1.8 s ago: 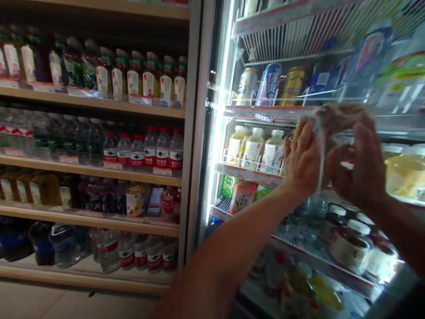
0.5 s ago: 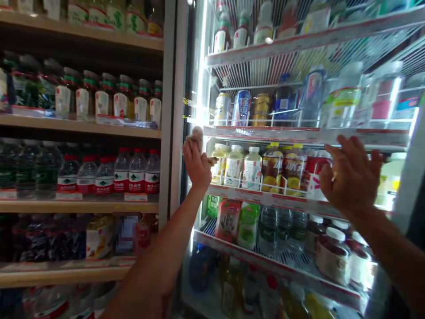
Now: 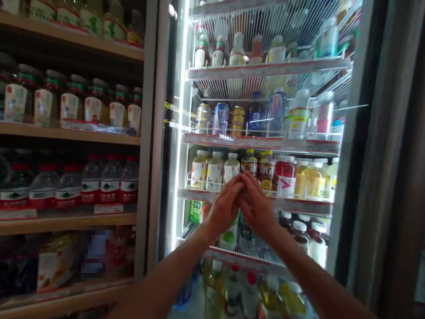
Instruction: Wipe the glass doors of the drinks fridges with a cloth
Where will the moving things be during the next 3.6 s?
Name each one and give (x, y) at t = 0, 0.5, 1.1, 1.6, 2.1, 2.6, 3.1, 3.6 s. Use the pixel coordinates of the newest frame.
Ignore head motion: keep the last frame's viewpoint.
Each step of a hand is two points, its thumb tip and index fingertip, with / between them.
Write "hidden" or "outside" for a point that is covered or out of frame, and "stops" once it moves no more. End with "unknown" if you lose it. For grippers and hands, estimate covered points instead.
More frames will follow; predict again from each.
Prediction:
small beige cleaning cloth: (233, 156) (309, 165) (323, 234) (291, 207) (249, 195) (210, 184) (206, 184) (215, 177)
left hand: (237, 196)/(244, 180) (223, 197)/(216, 177) (240, 216)/(238, 198) (240, 224)/(240, 206) (276, 226)/(274, 204) (226, 192)/(221, 177) (217, 191)/(211, 177) (212, 185)/(212, 171)
right hand: (244, 196)/(245, 173) (282, 184)/(292, 162) (320, 229)/(313, 213) (288, 228)/(276, 214) (265, 234)/(271, 214) (282, 199)/(284, 181) (273, 200)/(274, 181) (260, 183)/(257, 166)

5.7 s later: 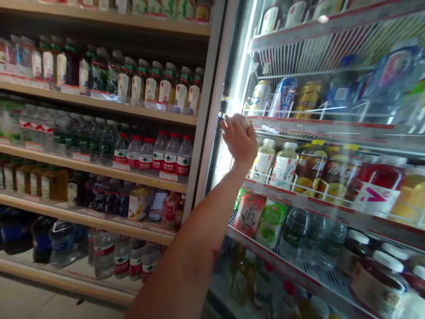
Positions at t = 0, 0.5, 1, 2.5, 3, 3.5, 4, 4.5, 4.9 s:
small beige cleaning cloth: (242, 124) (263, 136) (289, 122) (260, 98) (266, 91) (355, 122) (273, 121) outside outside
left hand: (255, 129)/(241, 118) (262, 138)/(260, 122) (276, 124)/(275, 106) (274, 102)/(272, 88) (284, 95)/(275, 83) (347, 126)/(344, 95) (295, 161)/(280, 130) (294, 160)/(283, 125) (292, 159)/(282, 127)

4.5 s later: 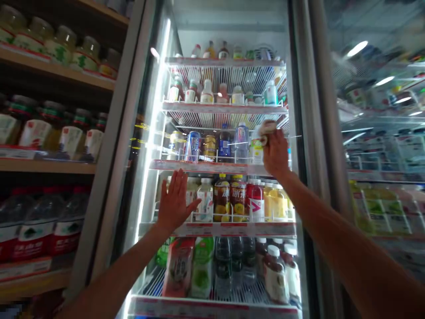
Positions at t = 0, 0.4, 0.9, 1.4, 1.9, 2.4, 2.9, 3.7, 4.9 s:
small beige cleaning cloth: (267, 131) (283, 123) (270, 161) (268, 206) (234, 254) (219, 244) (210, 222) (148, 206) (169, 209)
left hand: (200, 200)/(187, 174) (199, 199)/(187, 175) (199, 212)/(193, 192) (202, 237)/(201, 218) (201, 248)/(201, 228) (195, 257)/(199, 238) (231, 238)/(230, 214) (168, 208)/(158, 191) (179, 222)/(181, 204)
right hand: (266, 145)/(264, 133) (287, 136)/(280, 131) (277, 171)/(270, 157) (272, 218)/(262, 204) (247, 248)/(230, 241) (230, 246)/(215, 239) (234, 242)/(238, 217) (247, 225)/(243, 208) (248, 225)/(244, 211)

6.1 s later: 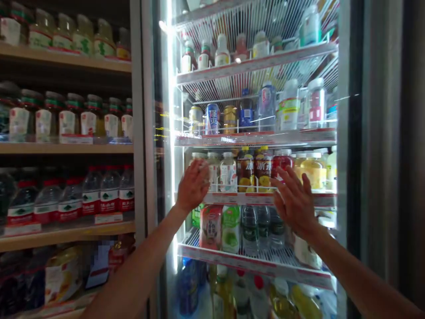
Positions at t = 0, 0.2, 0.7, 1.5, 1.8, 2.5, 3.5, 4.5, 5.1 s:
small beige cleaning cloth: (202, 168) (201, 177) (225, 216) (208, 209) (233, 202) (195, 171) (228, 155) (168, 197) (229, 188)
left hand: (209, 184)/(210, 166) (211, 191)/(207, 174) (220, 228)/(226, 213) (211, 221)/(215, 207) (225, 215)/(231, 200) (205, 182)/(198, 166) (226, 168)/(229, 152) (180, 202)/(169, 188) (236, 207)/(236, 188)

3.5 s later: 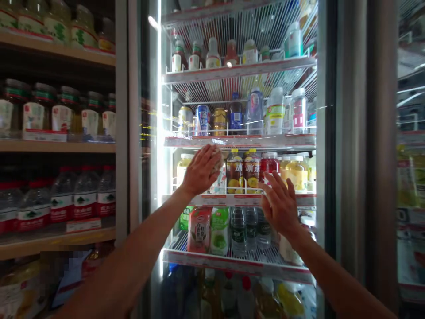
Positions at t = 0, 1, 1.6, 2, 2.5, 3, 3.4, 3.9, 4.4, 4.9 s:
small beige cleaning cloth: (216, 157) (152, 200) (217, 190) (213, 188) (268, 192) (262, 217) (296, 230) (271, 229) (256, 235) (225, 236)
left hand: (215, 170)/(218, 154) (166, 206)/(155, 191) (224, 209)/(225, 190) (214, 218)/(198, 193) (213, 219)/(196, 196) (209, 230)/(197, 210) unknown
right hand: (263, 195)/(258, 185) (262, 195)/(258, 186) (264, 195)/(258, 185) (205, 205)/(202, 188) (257, 206)/(259, 189) (257, 227)/(260, 210) (281, 240)/(292, 225) (267, 247)/(271, 230) (258, 252)/(255, 234) (231, 250)/(220, 236)

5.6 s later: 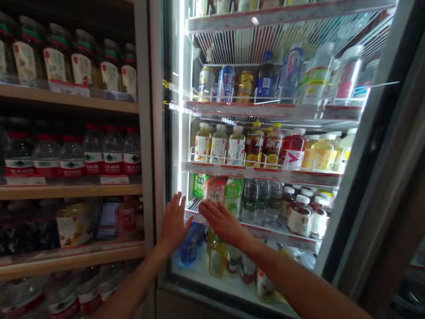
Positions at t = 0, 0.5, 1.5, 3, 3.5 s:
small beige cleaning cloth: (207, 206) (180, 182) (195, 174) (232, 146) (358, 122)
left hand: (191, 213)/(185, 196) (162, 213)/(158, 196) (180, 180)/(176, 163) (208, 153)/(204, 134) (229, 149)/(227, 128)
right hand: (211, 211)/(200, 200) (181, 198)/(172, 186) (201, 178)/(188, 170) (241, 150)/(228, 136) (334, 139)/(345, 114)

